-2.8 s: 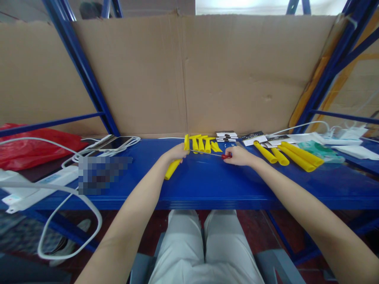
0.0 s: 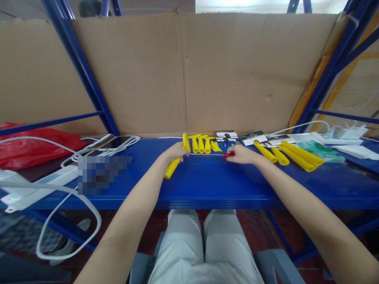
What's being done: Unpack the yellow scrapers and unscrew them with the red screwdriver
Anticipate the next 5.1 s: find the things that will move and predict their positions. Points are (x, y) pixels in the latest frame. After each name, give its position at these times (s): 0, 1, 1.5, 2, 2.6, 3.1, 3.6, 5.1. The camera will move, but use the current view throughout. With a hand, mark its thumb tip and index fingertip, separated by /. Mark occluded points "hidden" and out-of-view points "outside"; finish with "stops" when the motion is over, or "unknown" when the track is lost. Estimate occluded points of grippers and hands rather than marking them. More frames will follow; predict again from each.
yellow plastic scraper: (178, 159) (179, 159) (179, 159) (180, 159) (180, 160) (180, 157) (178, 157) (208, 144)
left hand: (188, 154)/(190, 152) (187, 155)/(189, 152) (190, 158)/(191, 154) (189, 158)/(191, 154) (188, 157)/(192, 151) (188, 147)/(190, 150) (186, 145)/(187, 146) (215, 133)/(218, 137)
right hand: (228, 158)/(229, 159) (228, 160)/(229, 161) (225, 163)/(225, 161) (229, 162)/(228, 160) (205, 161)/(203, 158) (191, 159)/(189, 161) (196, 151)/(195, 153) (241, 141)/(238, 144)

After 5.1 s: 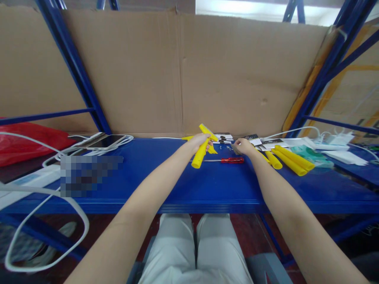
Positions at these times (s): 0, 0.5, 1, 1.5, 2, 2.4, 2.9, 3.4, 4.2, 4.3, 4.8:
yellow plastic scraper: (204, 147) (220, 150) (196, 143) (168, 153) (168, 155) (168, 155) (168, 155) (170, 155) stops
red-handled screwdriver: (218, 161) (218, 161) (218, 161) (218, 161) (218, 161) (215, 161) (212, 146) (210, 150) stops
left hand: (210, 136)/(214, 139) (223, 142)/(226, 144) (204, 135)/(206, 135) (177, 142)/(175, 136) (177, 147)/(176, 139) (176, 148)/(175, 140) (177, 147)/(177, 139) (179, 147)/(179, 139) (177, 149)/(178, 141) stops
right hand: (236, 145)/(233, 147) (236, 145)/(233, 147) (230, 150)/(223, 150) (227, 152)/(220, 150) (225, 145)/(221, 147) (225, 165)/(225, 162) (220, 153)/(222, 151) (217, 155)/(219, 153) (214, 156)/(216, 158) stops

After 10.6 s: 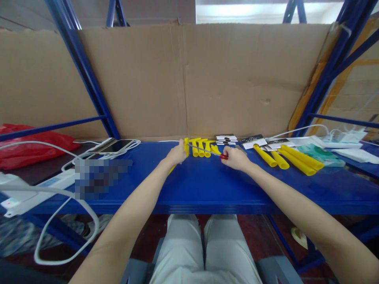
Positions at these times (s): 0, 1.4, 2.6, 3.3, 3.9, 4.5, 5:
red-handled screwdriver: (216, 154) (216, 154) (215, 155) (215, 155) (215, 154) (209, 163) (209, 158)
right hand: (223, 158)/(223, 156) (222, 160)/(223, 160) (222, 162)/(225, 164) (222, 162)/(224, 162) (223, 161)/(228, 157) (216, 166)/(216, 164) (198, 147)/(197, 146)

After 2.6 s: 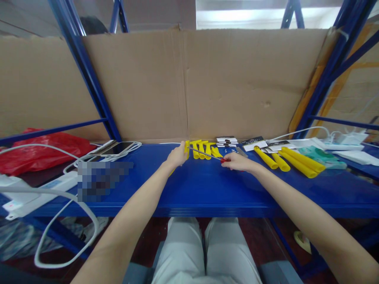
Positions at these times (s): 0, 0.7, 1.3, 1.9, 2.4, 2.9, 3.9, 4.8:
yellow plastic scraper: (180, 158) (180, 158) (179, 158) (180, 155) (186, 155) (190, 154) stops
red-handled screwdriver: (216, 157) (216, 157) (216, 156) (210, 166) (210, 160) stops
left hand: (187, 153)/(186, 148) (186, 153)/(186, 148) (186, 153)/(185, 148) (187, 151)/(185, 145) (191, 152)/(191, 145) (195, 151)/(195, 145) (198, 152)/(198, 147) (199, 153)/(200, 149)
right hand: (222, 164)/(226, 166) (223, 164)/(225, 164) (224, 163)/(229, 160) (216, 169)/(217, 166) (198, 149)/(198, 148) (198, 145)/(199, 147) (201, 146)/(199, 147) (201, 149)/(200, 149)

